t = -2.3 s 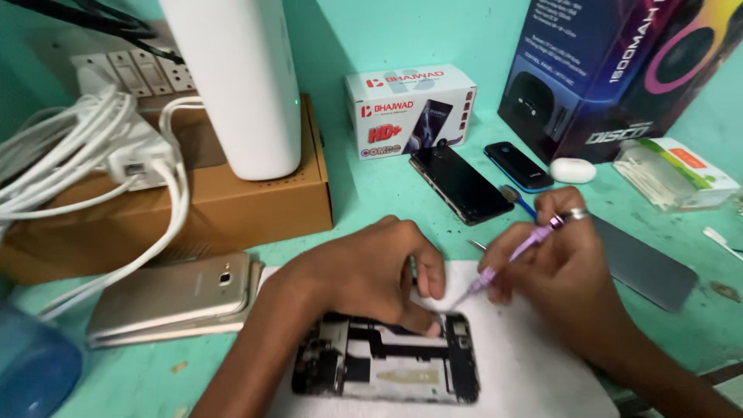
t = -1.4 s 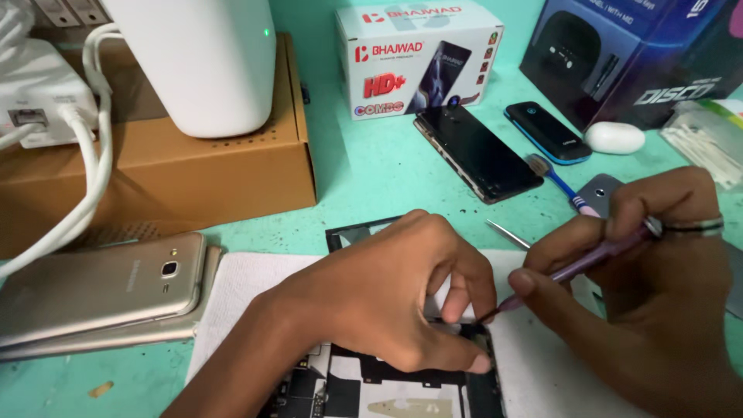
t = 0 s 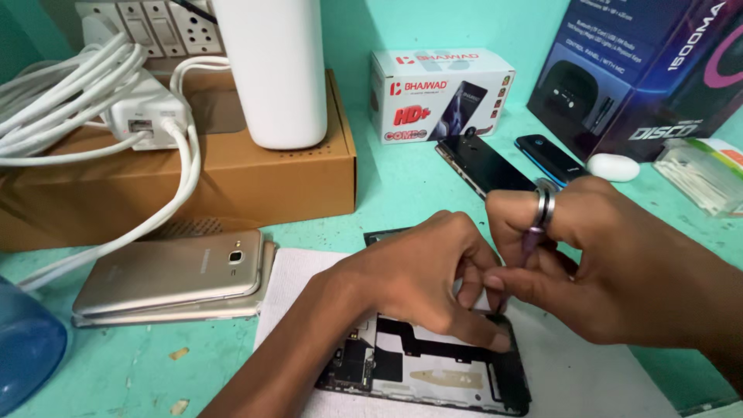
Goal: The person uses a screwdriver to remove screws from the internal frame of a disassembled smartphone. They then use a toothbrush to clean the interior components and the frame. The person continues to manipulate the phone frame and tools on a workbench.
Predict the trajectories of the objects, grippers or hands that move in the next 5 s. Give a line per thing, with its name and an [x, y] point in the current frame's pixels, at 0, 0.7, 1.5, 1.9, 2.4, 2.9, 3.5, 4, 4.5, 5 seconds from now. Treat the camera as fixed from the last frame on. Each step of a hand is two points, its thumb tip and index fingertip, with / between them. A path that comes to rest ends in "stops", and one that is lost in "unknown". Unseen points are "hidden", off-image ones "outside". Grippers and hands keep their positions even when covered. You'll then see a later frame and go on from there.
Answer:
disassembled smartphone frame: [418, 358] [422, 353] [421, 356] [421, 359] [417, 359] [419, 357] [418, 355] [416, 358] [418, 359] [430, 260]
purple screwdriver: [526, 247] [527, 256] [531, 259] [534, 266] [537, 266] [520, 252] [530, 267] [536, 273] [543, 272] [583, 267]
left hand: [495, 352]/[471, 316] [497, 350]/[469, 312] [498, 355]/[475, 317] [497, 358]/[482, 323] [492, 359]/[477, 323] [494, 358]/[473, 316] [486, 354]/[472, 319] [441, 298]/[415, 260] [405, 381]/[313, 401] [510, 319]/[437, 265]
right hand: [497, 291]/[539, 267] [499, 275]/[563, 250] [502, 284]/[559, 251] [515, 290]/[578, 255] [526, 288]/[591, 251] [488, 275]/[477, 274] [551, 274]/[558, 292] [517, 303]/[492, 291] [518, 300]/[508, 294] [559, 284]/[547, 282]

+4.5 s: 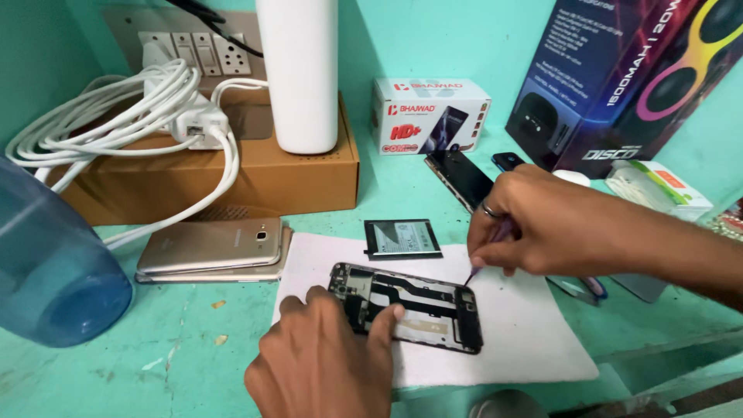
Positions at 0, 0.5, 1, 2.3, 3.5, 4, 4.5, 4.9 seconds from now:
disassembled smartphone frame: [405, 307] [418, 238] [441, 230] [407, 256] [406, 254] [404, 250] [404, 251] [406, 258]
purple screwdriver: [495, 242] [526, 242] [530, 257] [505, 286] [502, 293] [497, 294] [495, 291] [479, 301]
left hand: [395, 316]/[328, 326] [472, 276]/[423, 238] [461, 258]/[415, 213] [421, 262]/[440, 228] [422, 255]/[442, 222] [420, 255]/[439, 225] stops
right hand: [476, 260]/[471, 259] [508, 252]/[503, 255] [529, 270]/[505, 265] [506, 282]/[520, 282] [490, 291]/[526, 324] [488, 288]/[521, 305] [500, 303]/[523, 296] [531, 295]/[522, 297]

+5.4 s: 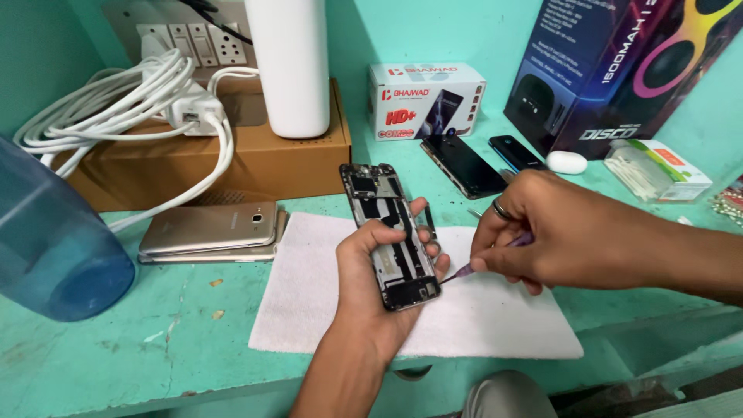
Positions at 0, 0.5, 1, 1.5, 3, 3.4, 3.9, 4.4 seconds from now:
purple screwdriver: [490, 257] [473, 265] [475, 273] [469, 275] [482, 264] stops
right hand: [477, 270]/[485, 271] [458, 257]/[494, 278] [473, 274]/[503, 265] [505, 282]/[476, 275] [472, 279]/[507, 279] [465, 289]/[483, 272] [471, 288]/[457, 284] [456, 279]/[456, 260]

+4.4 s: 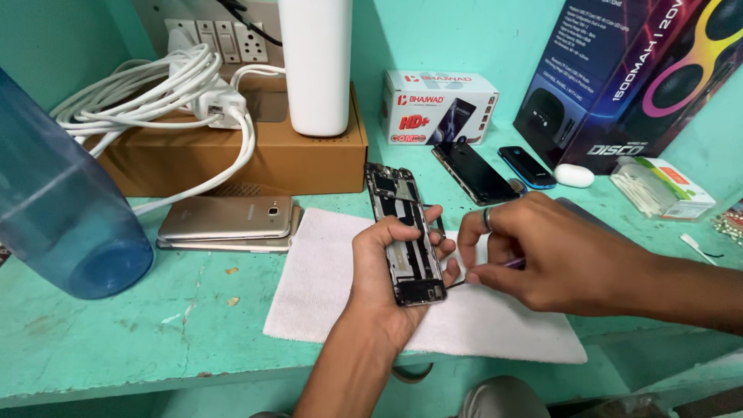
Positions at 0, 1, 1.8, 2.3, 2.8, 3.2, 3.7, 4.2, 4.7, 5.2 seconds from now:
disassembled smartphone frame: [405, 233] [408, 224] [389, 224] [393, 225] [400, 223] stops
purple screwdriver: [495, 269] [501, 250] [486, 250] [469, 260] [490, 251] [486, 255] [493, 258] stops
left hand: [408, 229]/[437, 211] [396, 199]/[430, 211] [385, 201]/[424, 194] [392, 203]/[427, 201] [395, 202]/[432, 202] [396, 201]/[434, 205] [394, 200]/[439, 198] [396, 202]/[441, 202] stops
right hand: [471, 281]/[471, 263] [484, 253]/[483, 253] [463, 261]/[519, 267] [488, 266]/[479, 263] [462, 253]/[469, 244] [470, 266]/[504, 244] [470, 274]/[457, 248] [468, 267]/[465, 258] [484, 276]/[483, 272] [464, 257]/[470, 251]

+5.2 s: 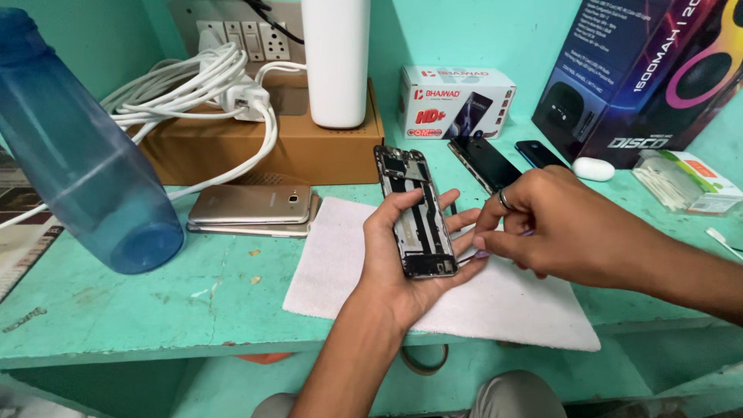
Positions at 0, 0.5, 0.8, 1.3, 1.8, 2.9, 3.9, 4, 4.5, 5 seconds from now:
disassembled smartphone frame: [414, 211] [414, 210] [415, 210] [415, 209] [417, 217] [420, 214] [423, 216] [422, 215] [422, 217] [428, 220]
purple screwdriver: [502, 245] [503, 243] [507, 240] [503, 241] [515, 230] [511, 232] [512, 237] [514, 234] [523, 232] [597, 205]
left hand: [412, 192]/[455, 192] [412, 191]/[453, 192] [413, 190]/[456, 194] [412, 190]/[456, 194] [414, 191]/[460, 196] [416, 192]/[459, 198] [419, 196]/[465, 198] [420, 197]/[463, 199] [419, 199]/[464, 192] [428, 204]/[467, 195]
right hand: [474, 242]/[481, 237] [479, 247]/[478, 237] [481, 251]/[479, 242] [483, 257]/[480, 252] [489, 245]/[502, 226] [495, 251]/[495, 246] [491, 251]/[481, 229] [492, 246]/[480, 233] [513, 251]/[502, 227] [604, 202]/[585, 194]

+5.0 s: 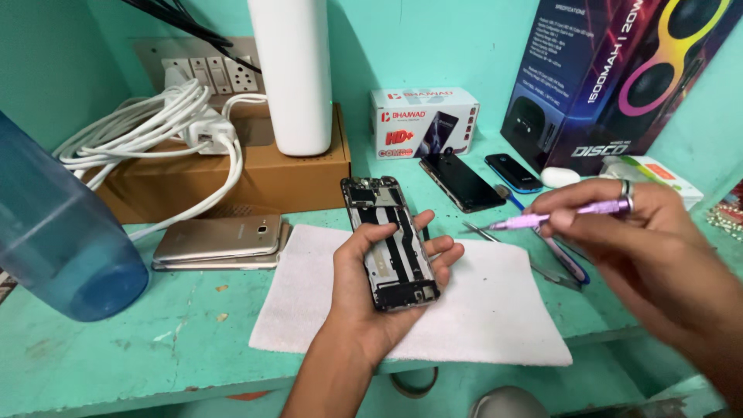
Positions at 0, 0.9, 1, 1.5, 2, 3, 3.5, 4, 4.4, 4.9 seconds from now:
disassembled smartphone frame: [390, 243] [408, 245] [405, 252] [374, 269] [378, 273] [368, 276] stops
purple screwdriver: [551, 217] [555, 262] [546, 261] [524, 270] [526, 275] [505, 261] [511, 263] [511, 262] [541, 268] [560, 311]
left hand: [386, 227]/[428, 214] [449, 283]/[437, 214] [450, 294]/[431, 243] [425, 300]/[343, 237] [429, 302]/[345, 239] [419, 304]/[337, 239] [422, 301]/[337, 241] [422, 303]/[339, 242] [425, 306]/[332, 234] [413, 305]/[337, 236]
right hand: [557, 213]/[539, 207] [544, 248]/[587, 224] [545, 245]/[578, 229] [520, 257]/[550, 252] [519, 255]/[531, 273] [513, 271]/[516, 238] [486, 273]/[518, 245] [491, 272]/[516, 250] [523, 261]/[539, 256] [543, 289]/[555, 300]

